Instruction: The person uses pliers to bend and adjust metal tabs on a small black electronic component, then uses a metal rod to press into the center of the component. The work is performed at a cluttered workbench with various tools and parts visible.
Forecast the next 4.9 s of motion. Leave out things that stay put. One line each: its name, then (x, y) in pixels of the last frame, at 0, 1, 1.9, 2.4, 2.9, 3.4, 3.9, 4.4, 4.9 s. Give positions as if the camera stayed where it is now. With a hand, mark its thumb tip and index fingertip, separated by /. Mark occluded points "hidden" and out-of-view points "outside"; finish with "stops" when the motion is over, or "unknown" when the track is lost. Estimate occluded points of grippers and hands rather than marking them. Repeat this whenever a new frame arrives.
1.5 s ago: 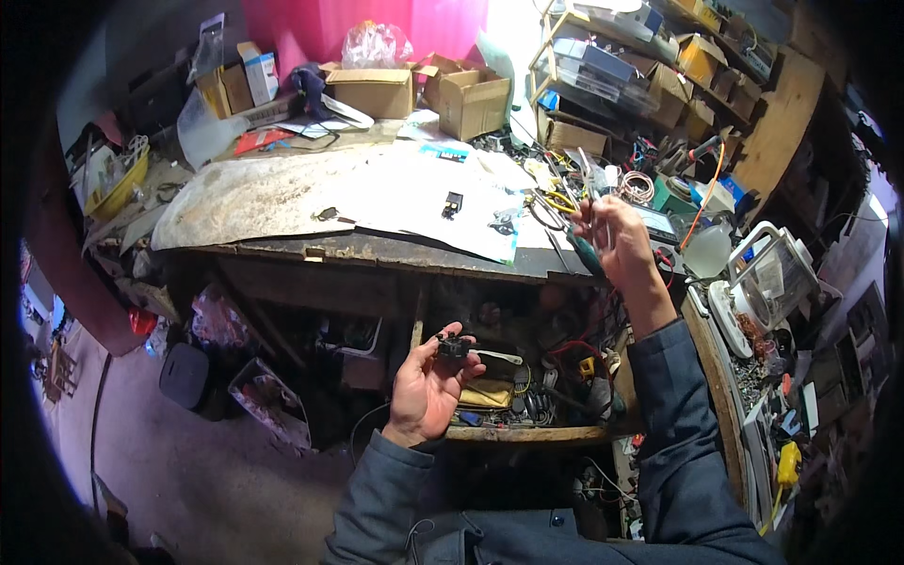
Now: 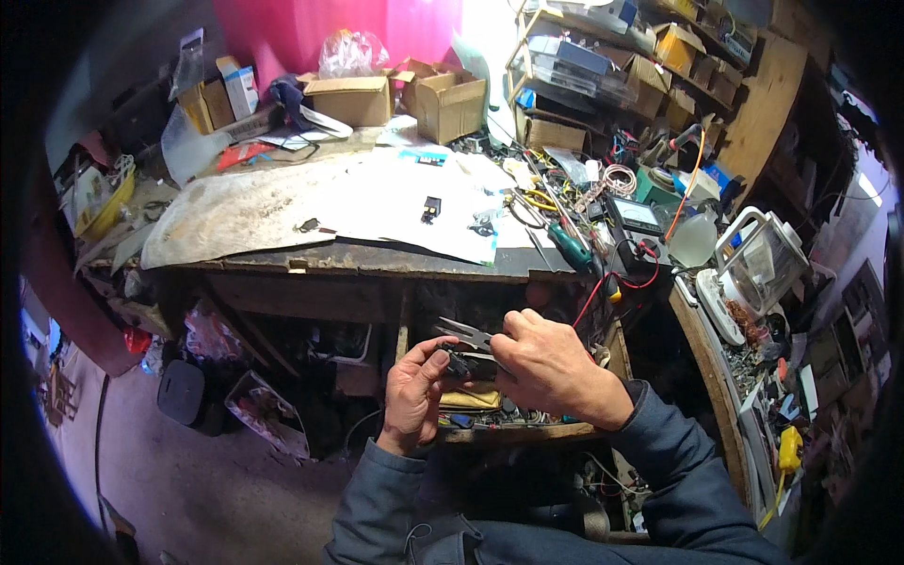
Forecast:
small black electronic component: (456, 363) (368, 373) (399, 376) (406, 375) (410, 375) stops
metal needle-nose pliers: (484, 342) (434, 430) (473, 394) (474, 401) (471, 402) (470, 402) (468, 403) (469, 403) (478, 401)
left hand: (438, 351)/(454, 339) (352, 380)/(354, 351) (404, 387)/(388, 354) (413, 389)/(395, 357) (413, 387)/(401, 354) (410, 388)/(401, 356) (413, 390)/(403, 358) (415, 393)/(406, 360) (409, 380)/(404, 349)
right hand: (507, 369)/(515, 357) (446, 435)/(459, 451) (490, 415)/(499, 405) (503, 424)/(507, 412) (502, 418)/(507, 406) (499, 419)/(505, 407) (498, 425)/(503, 410) (500, 424)/(503, 411) (508, 428)/(511, 407)

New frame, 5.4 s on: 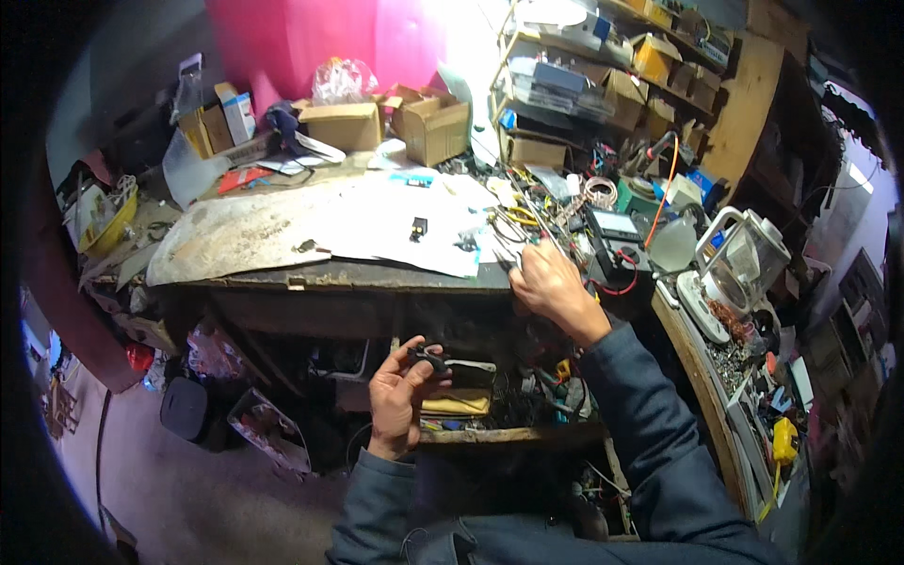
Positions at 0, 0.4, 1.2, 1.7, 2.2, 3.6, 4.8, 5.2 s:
small black electronic component: (427, 362) (415, 359) (425, 361) (418, 370) (438, 357) (450, 367) (444, 367) (433, 358)
pair of multimeter test probes: (548, 398) (548, 398) (526, 368) (597, 393) (573, 382) (510, 332) (515, 329) (522, 354)
left hand: (424, 362)/(422, 338) (406, 360)/(407, 339) (404, 361)/(409, 337) (396, 355)/(406, 363) (434, 365)/(424, 353) (441, 379)/(432, 363) (438, 378)/(429, 363) (431, 368)/(422, 352)
right hand: (518, 269)/(530, 265) (500, 288)/(515, 286) (531, 387)/(532, 373) (583, 404)/(611, 399) (587, 390)/(585, 380) (488, 331)/(491, 331) (496, 327)/(496, 331) (508, 367)/(527, 358)

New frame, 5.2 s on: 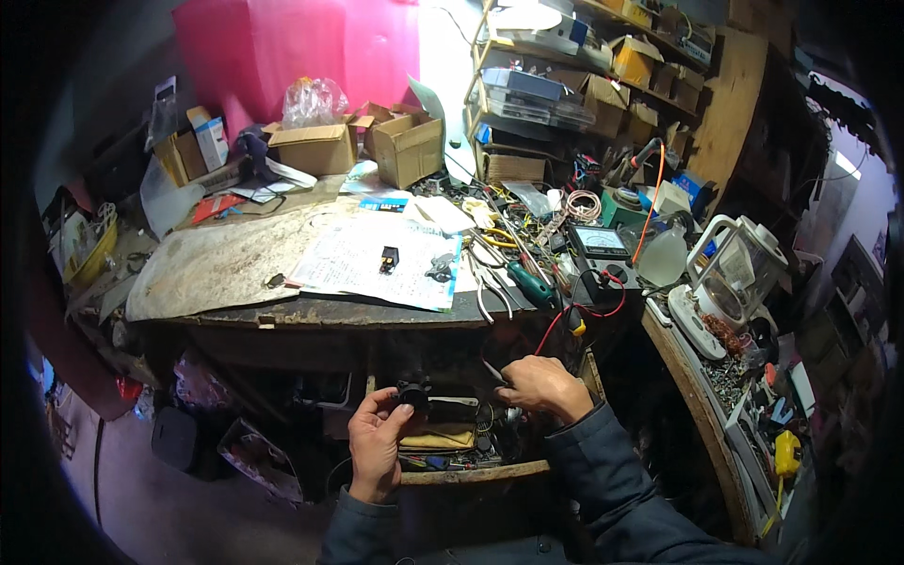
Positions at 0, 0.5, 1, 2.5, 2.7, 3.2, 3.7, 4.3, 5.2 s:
pair of multimeter test probes: (508, 383) (487, 424) stops
grey metal mounting plate: (441, 268) (441, 268) (441, 268) (441, 268) (441, 268) (443, 269) (447, 266) (452, 272) (428, 360)
left hand: (410, 404)/(401, 387) (412, 403)/(405, 383) (409, 411)/(377, 371) (408, 397)/(393, 369) (407, 396)/(393, 368) (407, 396)/(395, 365) (411, 397)/(398, 365) (412, 398)/(401, 368) (421, 401)/(407, 372)
right hand: (494, 396)/(514, 384) (439, 400)/(444, 380) (411, 403)/(416, 379) (458, 314)/(461, 308) (452, 258)/(459, 252) (450, 266)/(457, 255) (450, 268)/(459, 259) (450, 273)/(460, 261) (446, 372)/(436, 354)

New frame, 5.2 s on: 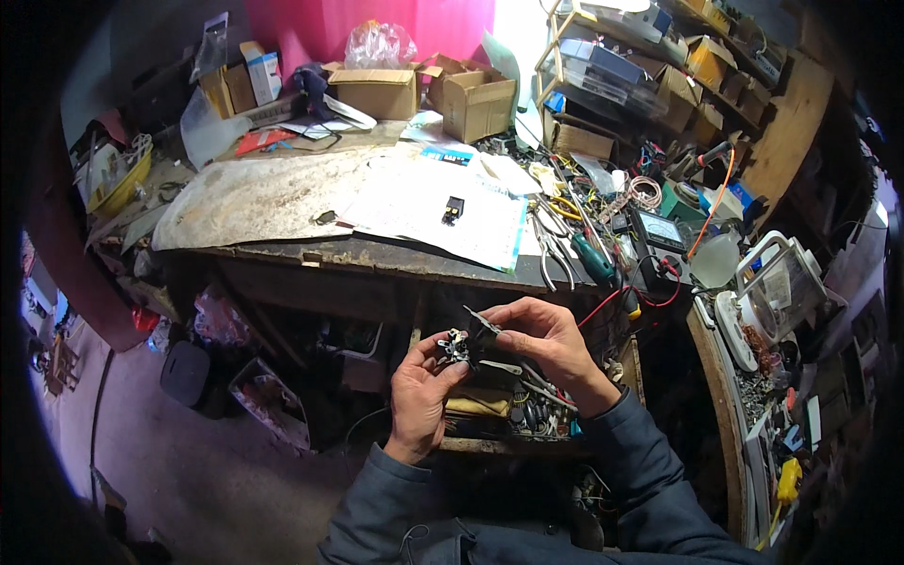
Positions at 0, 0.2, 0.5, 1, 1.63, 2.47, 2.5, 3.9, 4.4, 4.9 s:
metal needle-nose pliers: (552, 254) (552, 254) (552, 254) (552, 254) (552, 254) (540, 244) (543, 242) (513, 374) stops
grey metal mounting plate: (482, 322) (474, 331) (478, 329) (481, 328) (469, 352) (458, 360) (462, 359) (466, 365) (468, 369) (471, 372)
left hand: (465, 365)/(453, 332) (463, 367)/(450, 335) (464, 366)/(450, 335) (460, 366)/(446, 337) (461, 361)/(462, 356) (451, 354)/(451, 354) (451, 354)/(451, 354) (457, 358)/(458, 360) (461, 362)/(463, 362) (466, 366)/(466, 363)
right hand: (499, 337)/(490, 317) (493, 345)/(482, 324) (501, 335)/(489, 325) (505, 324)/(490, 323) (488, 340)/(481, 346) (556, 250)/(561, 247) (555, 247)/(560, 243) (534, 394)/(539, 383) (529, 376)/(535, 382) (533, 384)/(536, 384)

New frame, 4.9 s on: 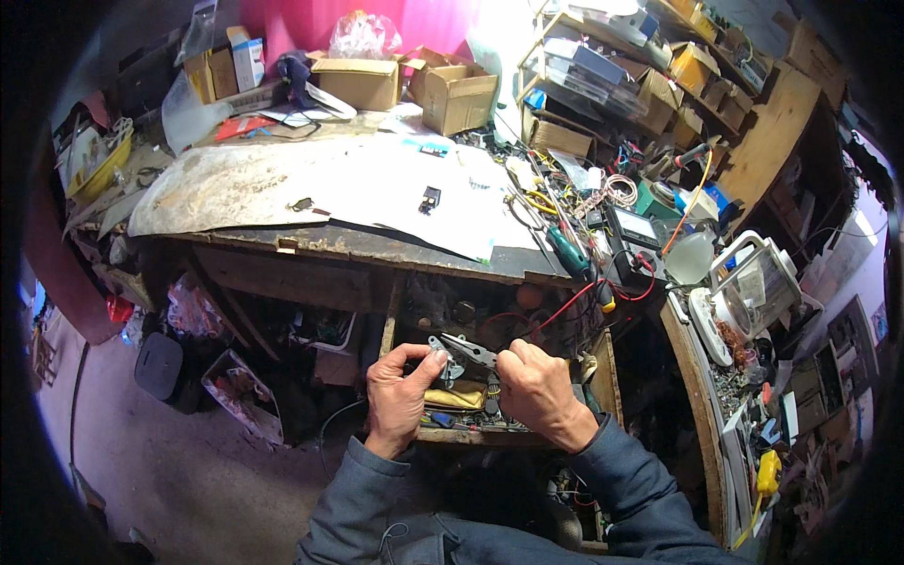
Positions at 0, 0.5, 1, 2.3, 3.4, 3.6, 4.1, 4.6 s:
metal needle-nose pliers: (489, 359) (486, 359) (485, 356) (494, 361) (496, 379) (491, 378) stops
left hand: (441, 356)/(441, 353) (437, 355)/(438, 354) (441, 355)/(441, 355) (462, 378)/(464, 363) (435, 349)/(434, 345) (440, 351)/(439, 344) (442, 353)/(441, 347) (435, 348)/(434, 342)
right hand: (508, 375)/(512, 374) (501, 371)/(510, 370) (499, 368)/(508, 369) (519, 363)/(528, 360) (518, 388)/(522, 384) (510, 387)/(516, 382) stops

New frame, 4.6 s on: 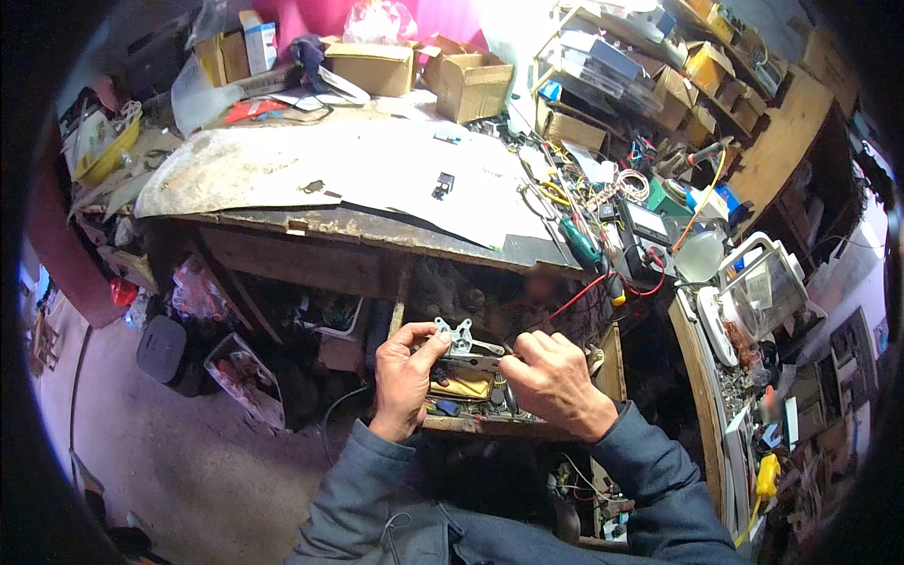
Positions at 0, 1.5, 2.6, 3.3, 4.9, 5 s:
small black electronic component: hidden (430, 339) (449, 338) (453, 341) stops
metal needle-nose pliers: (493, 364) (547, 235) stops
grey metal mounting plate: (455, 338) (482, 329) (481, 329) (470, 333) stops
left hand: (444, 335)/(443, 328) (435, 358)/(431, 309) (456, 358)/(443, 311) (458, 361)/(448, 316) (453, 356)/(451, 311) (454, 355)/(447, 305)
right hand: (514, 372)/(521, 371) (492, 319)/(504, 325) (478, 353)/(490, 326) (474, 361)/(482, 333) (486, 353)/(481, 336) (485, 351)/(485, 334)

